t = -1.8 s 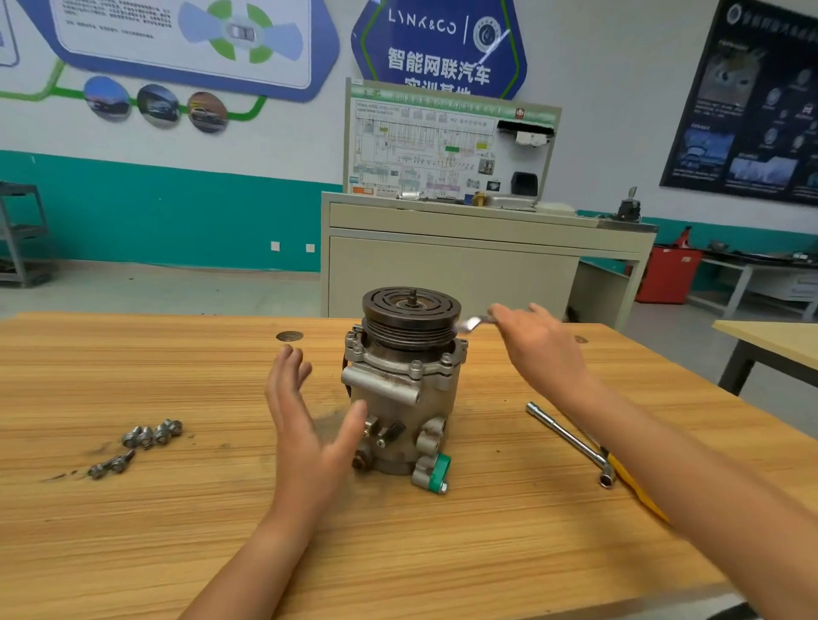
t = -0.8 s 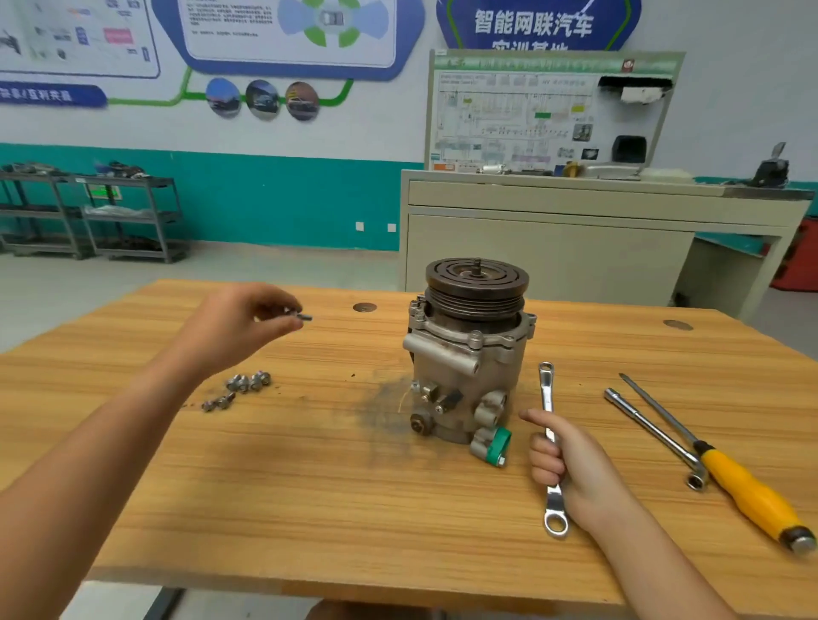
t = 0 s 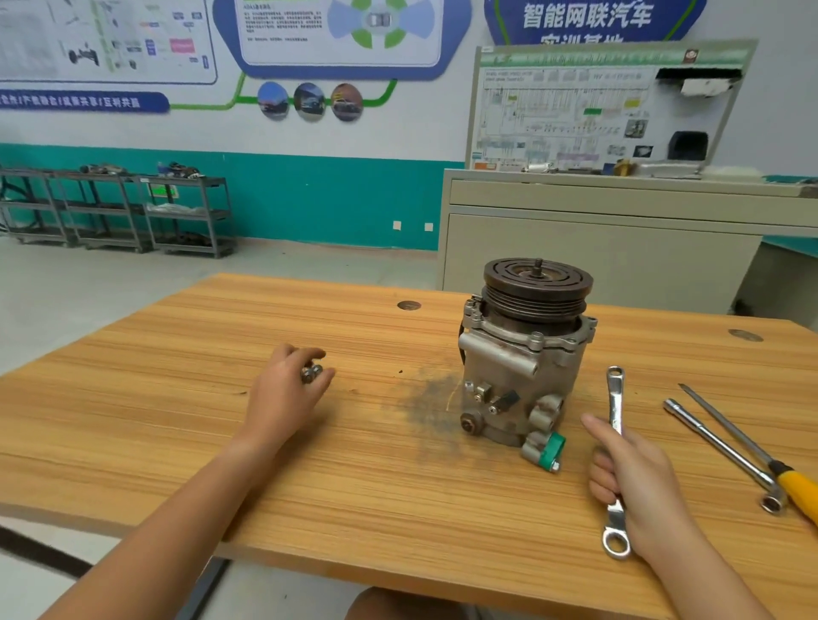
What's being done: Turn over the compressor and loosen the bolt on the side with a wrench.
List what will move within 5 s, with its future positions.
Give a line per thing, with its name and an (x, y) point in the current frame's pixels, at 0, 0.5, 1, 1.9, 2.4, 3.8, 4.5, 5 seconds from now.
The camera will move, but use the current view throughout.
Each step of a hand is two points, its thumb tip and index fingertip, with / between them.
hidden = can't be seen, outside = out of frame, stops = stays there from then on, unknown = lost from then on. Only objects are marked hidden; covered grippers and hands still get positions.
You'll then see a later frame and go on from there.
metal AC compressor with pulley: (524, 355) (522, 352) (512, 355) (498, 352) stops
silver offset ring wrench: (616, 460) (608, 389) (606, 374) (654, 366) (657, 358) (673, 349) (646, 358) (672, 339)
left hand: (331, 365)/(322, 349) (477, 276)/(495, 296) (464, 285)/(483, 311) (495, 384)/(441, 326) (475, 379)/(432, 331) (519, 325)/(445, 278) (514, 326)/(449, 279) (514, 327)/(433, 275)
right hand: (579, 416)/(585, 425) (561, 346)/(584, 344) (565, 334)/(570, 342) (629, 353)/(612, 350) (643, 349)/(598, 309) (665, 336)/(575, 289) (648, 360)/(597, 294) (618, 333)/(611, 314)

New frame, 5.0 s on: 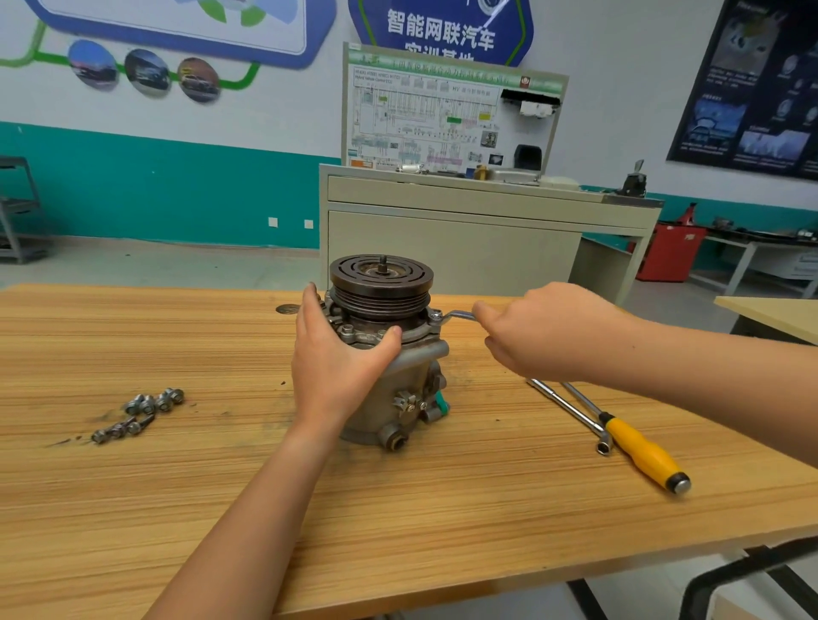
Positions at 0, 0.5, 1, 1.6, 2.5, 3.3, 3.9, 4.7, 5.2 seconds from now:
silver offset ring wrench: (527, 325) (450, 289) (526, 327) (525, 334) (526, 331) (474, 292) (528, 333) (516, 305) (503, 274)
right hand: (485, 323)/(479, 306) (456, 289)/(440, 283) (517, 322)/(487, 291) (508, 332)/(480, 296) (511, 328)/(481, 296) (484, 293)/(467, 287) (515, 327)/(490, 301) (506, 306)/(485, 293) (486, 275)/(483, 263)

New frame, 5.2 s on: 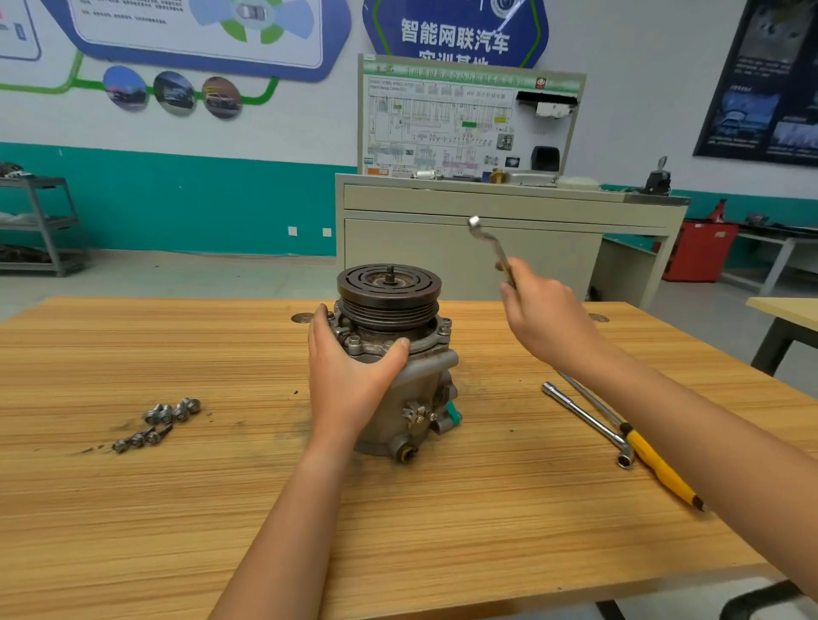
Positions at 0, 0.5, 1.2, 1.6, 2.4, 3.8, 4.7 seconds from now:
silver offset ring wrench: (514, 281) (528, 354) (475, 293) (528, 352) (533, 329) (531, 319) (542, 337)
right hand: (496, 282)/(493, 270) (515, 354)/(489, 312) (478, 290)/(463, 281) (517, 345)/(486, 317) (530, 336)/(501, 307) (517, 316)/(498, 309) (523, 326)/(484, 287)

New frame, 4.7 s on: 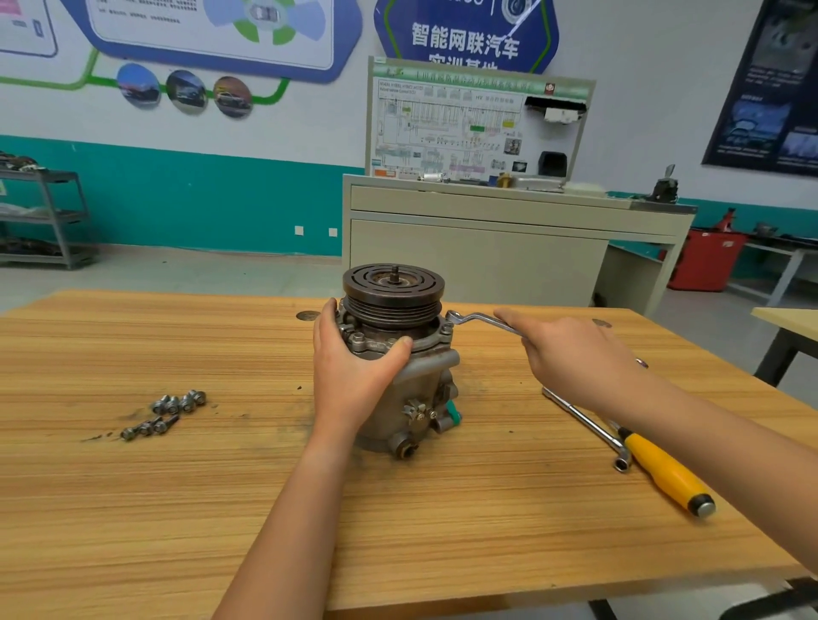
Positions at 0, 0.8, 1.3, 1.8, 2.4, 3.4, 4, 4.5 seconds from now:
silver offset ring wrench: (543, 339) (541, 342) (533, 349) (464, 300) (495, 312) (526, 352) (536, 318) (506, 298)
right hand: (524, 327)/(488, 289) (538, 332)/(495, 305) (508, 345)/(496, 304) (474, 296)/(458, 291) (507, 314)/(492, 303) (523, 355)/(495, 300) (517, 306)/(483, 287) (482, 276)/(478, 262)

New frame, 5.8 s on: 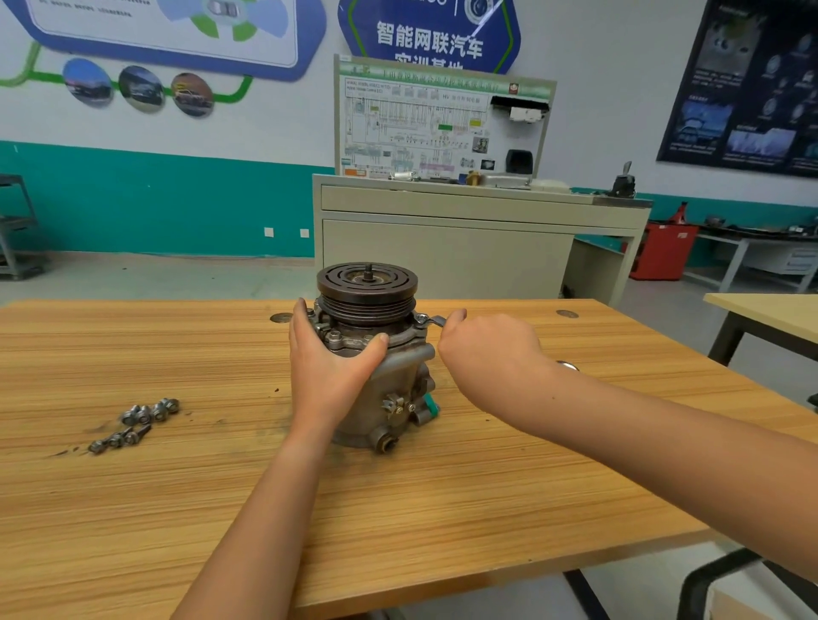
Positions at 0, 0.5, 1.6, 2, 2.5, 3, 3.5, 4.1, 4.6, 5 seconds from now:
silver offset ring wrench: (493, 341) (505, 310) (509, 337) (505, 327) (479, 294) (506, 339) (507, 327) (502, 331) (503, 324) (474, 298)
right hand: (472, 343)/(450, 303) (484, 303)/(454, 288) (492, 329)/(468, 316) (494, 324)/(462, 301) (457, 278)/(447, 262) (489, 331)/(460, 308) (466, 319)/(467, 314) (472, 325)/(461, 311) (458, 323)/(461, 313) (472, 300)/(451, 285)

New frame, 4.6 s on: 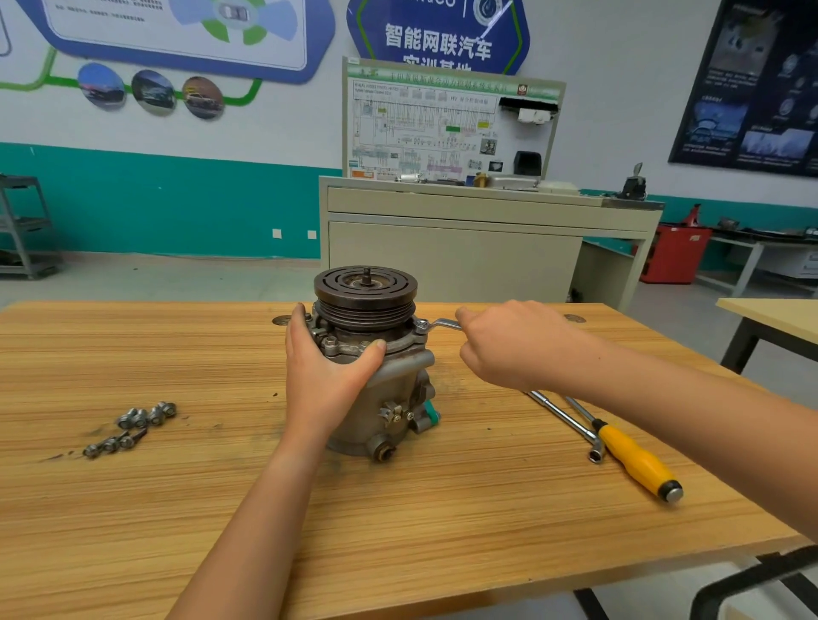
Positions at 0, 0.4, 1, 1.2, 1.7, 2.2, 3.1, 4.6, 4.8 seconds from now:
silver offset ring wrench: (505, 331) (476, 303) (482, 303) (492, 326) (513, 342) (522, 334) (513, 323) (500, 345) (511, 333)
right hand: (458, 329)/(461, 319) (474, 305)/(453, 290) (463, 297)/(457, 291) (488, 319)/(467, 302) (486, 347)/(466, 323) (499, 325)/(460, 296) (476, 319)/(464, 306) (481, 341)/(446, 298) (487, 326)/(445, 294)

